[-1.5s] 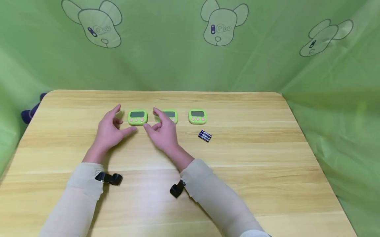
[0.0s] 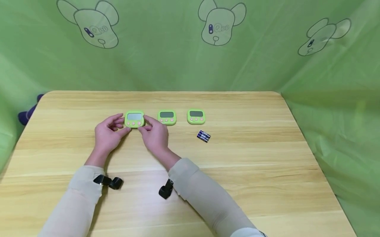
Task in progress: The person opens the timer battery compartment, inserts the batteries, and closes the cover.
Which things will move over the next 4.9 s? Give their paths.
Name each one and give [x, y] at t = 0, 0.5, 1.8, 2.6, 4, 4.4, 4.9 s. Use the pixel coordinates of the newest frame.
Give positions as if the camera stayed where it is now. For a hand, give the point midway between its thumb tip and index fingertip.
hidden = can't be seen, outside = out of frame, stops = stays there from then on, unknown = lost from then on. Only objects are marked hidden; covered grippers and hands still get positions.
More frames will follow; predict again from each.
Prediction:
green digital timer: [134, 119] [136, 125] [163, 138] [163, 143] stops
green battery cover: hidden hidden hidden [169, 142] [171, 141] [172, 141] [180, 144]
left hand: [137, 121] [139, 127] [165, 137] stops
right hand: [151, 121] [154, 126] [180, 143] [180, 140] [179, 139] [181, 140] [188, 144]

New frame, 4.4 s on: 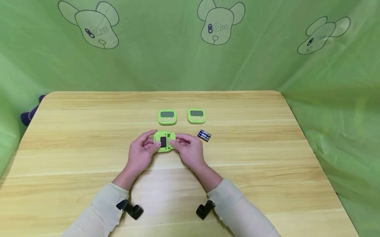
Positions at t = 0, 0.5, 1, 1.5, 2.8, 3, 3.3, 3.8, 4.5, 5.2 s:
green battery cover: [173, 140] [180, 143] [190, 144] stops
black AAA battery: [203, 138] [203, 138] hidden hidden [198, 141] [196, 141] [192, 145] [179, 143] [169, 140] [168, 141]
right hand: [181, 139] [189, 143] [198, 144] [206, 142] [206, 140] [204, 142] [201, 144] [187, 144] [179, 144] [179, 144]

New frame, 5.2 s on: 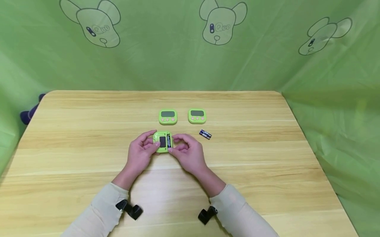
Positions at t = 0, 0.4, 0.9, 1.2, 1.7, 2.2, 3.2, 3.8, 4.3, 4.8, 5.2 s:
green battery cover: [189, 144] [189, 144] [189, 144] [189, 144] [189, 144] [183, 145] [171, 141] [169, 142] [168, 142] hidden hidden
right hand: [179, 143] [178, 140] [179, 140] [181, 142] [195, 139] [194, 143] [182, 140] [180, 141] stops

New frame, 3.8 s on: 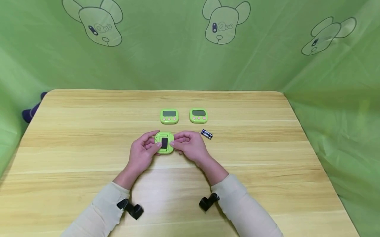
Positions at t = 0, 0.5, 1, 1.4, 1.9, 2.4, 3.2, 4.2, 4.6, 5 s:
green digital timer: [164, 143] [163, 143] [163, 137] [164, 136] [162, 134] [149, 128] [136, 116] stops
left hand: [170, 138] [169, 137] [167, 134] [166, 134] [164, 136] [153, 130] [141, 118] [137, 120] [140, 125] [156, 131]
right hand: [181, 141] [180, 141] [177, 141] [179, 140] [178, 136] [166, 130] [152, 118] [152, 120] [156, 129] [174, 133]

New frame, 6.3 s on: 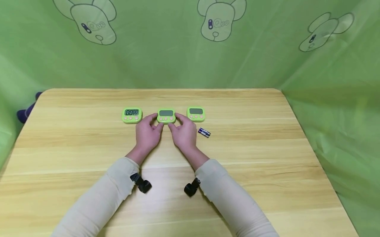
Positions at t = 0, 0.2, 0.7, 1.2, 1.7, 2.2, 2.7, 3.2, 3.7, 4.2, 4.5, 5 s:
green digital timer: [166, 116] [165, 118] [165, 121] [163, 128] [162, 130] stops
green battery cover: hidden hidden hidden hidden hidden [167, 131] [167, 131] [168, 130] [169, 129] [172, 130] [174, 134] [174, 138]
left hand: [170, 118] [169, 119] [168, 123] [166, 129] stops
right hand: [181, 118] [181, 119] [181, 124] [179, 132] [179, 134] [180, 128] [177, 129] [177, 129] [178, 127] [182, 132] [183, 134] [189, 137]

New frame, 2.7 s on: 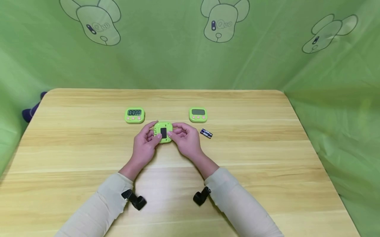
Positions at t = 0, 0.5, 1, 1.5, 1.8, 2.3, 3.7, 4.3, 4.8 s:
green battery cover: [170, 131] [170, 131] [172, 129] [175, 131] [177, 134] [177, 139] stops
black AAA battery: [206, 134] [206, 134] [206, 134] [206, 134] [206, 134] [206, 134] [203, 138] [198, 137] [187, 131]
black AAA battery: [207, 132] [207, 132] [207, 132] [207, 132] [207, 132] [207, 132] [209, 127] [214, 119] [214, 119]
right hand: [179, 130] [179, 129] [180, 128] [184, 132] [186, 135] [192, 138] [212, 139] [206, 136] [196, 131]

